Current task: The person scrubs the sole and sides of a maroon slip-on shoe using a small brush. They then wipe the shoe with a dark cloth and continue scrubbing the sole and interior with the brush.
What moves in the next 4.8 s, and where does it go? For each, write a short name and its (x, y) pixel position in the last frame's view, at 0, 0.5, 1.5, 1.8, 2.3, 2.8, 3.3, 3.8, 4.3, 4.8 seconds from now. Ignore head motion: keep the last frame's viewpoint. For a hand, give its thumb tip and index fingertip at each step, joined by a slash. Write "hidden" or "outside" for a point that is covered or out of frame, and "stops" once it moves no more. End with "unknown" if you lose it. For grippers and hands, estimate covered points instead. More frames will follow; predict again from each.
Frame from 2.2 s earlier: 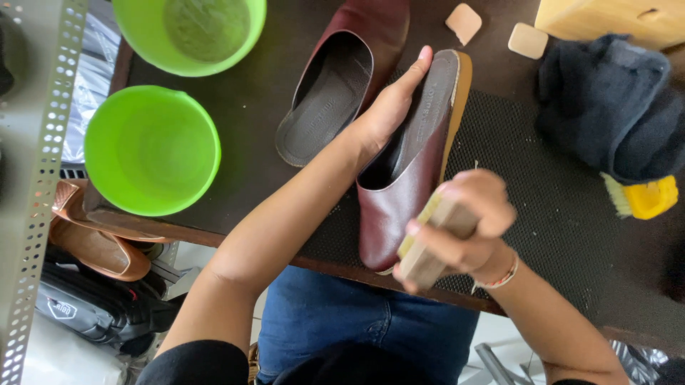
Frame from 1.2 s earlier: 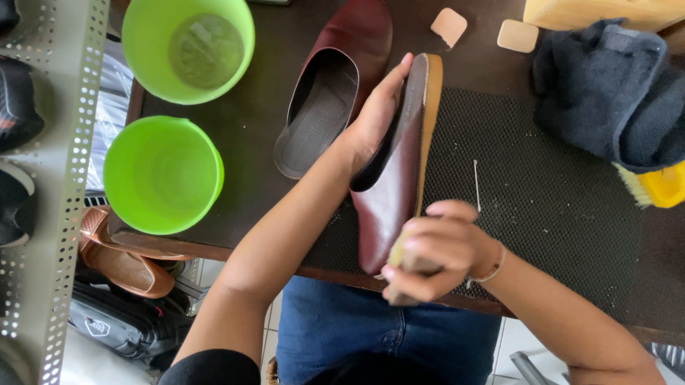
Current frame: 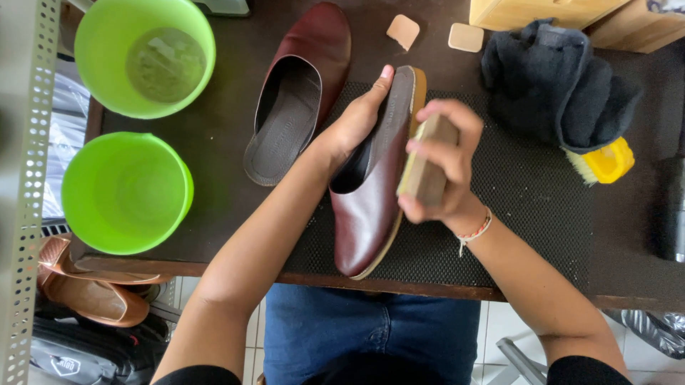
maroon slip-on shoe: (378, 176) (376, 178) (388, 179) (392, 175) (387, 191) (386, 189) (386, 199) (385, 189) stops
wooden scrub brush: (428, 163) (418, 199) (456, 117) (461, 120) (406, 138) (394, 134) (387, 157) (384, 174) (380, 189) (389, 164)
left hand: (391, 69)/(414, 105) (397, 70)/(415, 109) (402, 66)/(423, 91) (399, 67)/(426, 89) (387, 73)/(426, 90) (383, 73)/(407, 95) (382, 72)/(425, 93) stops
right hand: (403, 205)/(412, 156) (403, 234)/(405, 184) (433, 134)/(448, 91) (440, 145)/(461, 87) (388, 171)/(418, 100) (384, 173)/(414, 82) (390, 212)/(392, 113) (397, 192)/(386, 141) (391, 201)/(376, 167) (398, 171)/(407, 131)

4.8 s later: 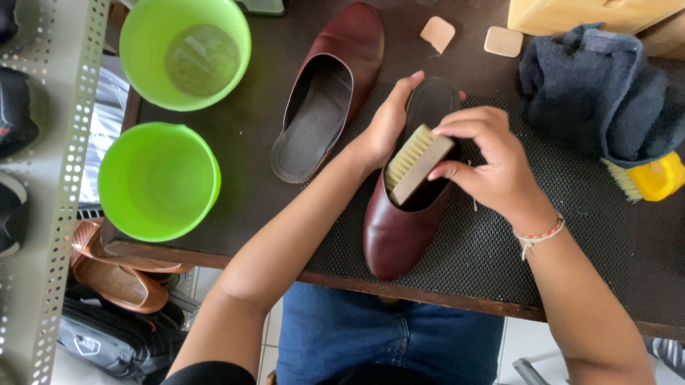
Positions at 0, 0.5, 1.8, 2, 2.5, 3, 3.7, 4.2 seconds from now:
maroon slip-on shoe: (412, 190) (408, 188) (415, 187) (410, 187) (418, 190) (422, 171) stops
wooden scrub brush: (418, 165) (405, 186) (428, 144) (417, 162) (440, 133) (412, 152) (427, 139) (426, 137)
left hand: (419, 73)/(461, 96) (420, 73)/(463, 97) (423, 75)/(464, 97) (422, 77)/(463, 98) (420, 83)/(435, 75) (425, 63)/(455, 86) (420, 71)/(440, 65) (431, 63)/(459, 85)
right hand: (428, 173)/(440, 132) (413, 199)/(407, 171) (443, 145)/(453, 118) (434, 158)/(437, 131) (457, 137)/(465, 108) (433, 153)/(433, 116) (415, 181)/(455, 93) (414, 176)/(441, 104)

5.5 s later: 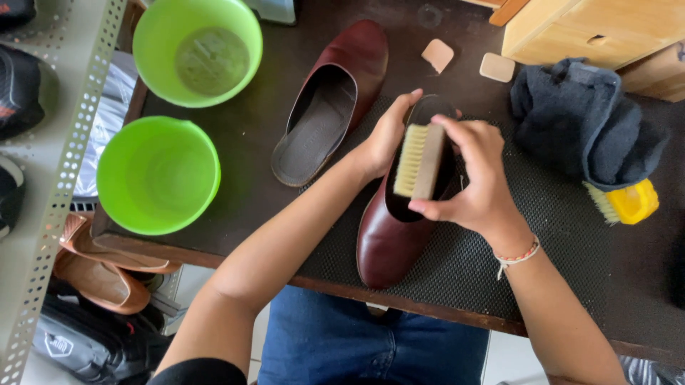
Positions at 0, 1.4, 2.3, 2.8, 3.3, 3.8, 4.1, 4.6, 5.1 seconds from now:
wooden scrub brush: (421, 161) (446, 175) (444, 186) (449, 184) (444, 188) (438, 184) (458, 157) (464, 163) (488, 138)
left hand: (420, 91)/(458, 114) (432, 97)/(452, 110) stops
right hand: (409, 204)/(438, 122) (421, 212)/(446, 147) (434, 214)/(433, 169) (436, 174)/(447, 156) (425, 214)/(451, 158) (422, 187)/(455, 171) (455, 149)/(475, 144) (461, 156)/(485, 158) (489, 130)/(509, 118)

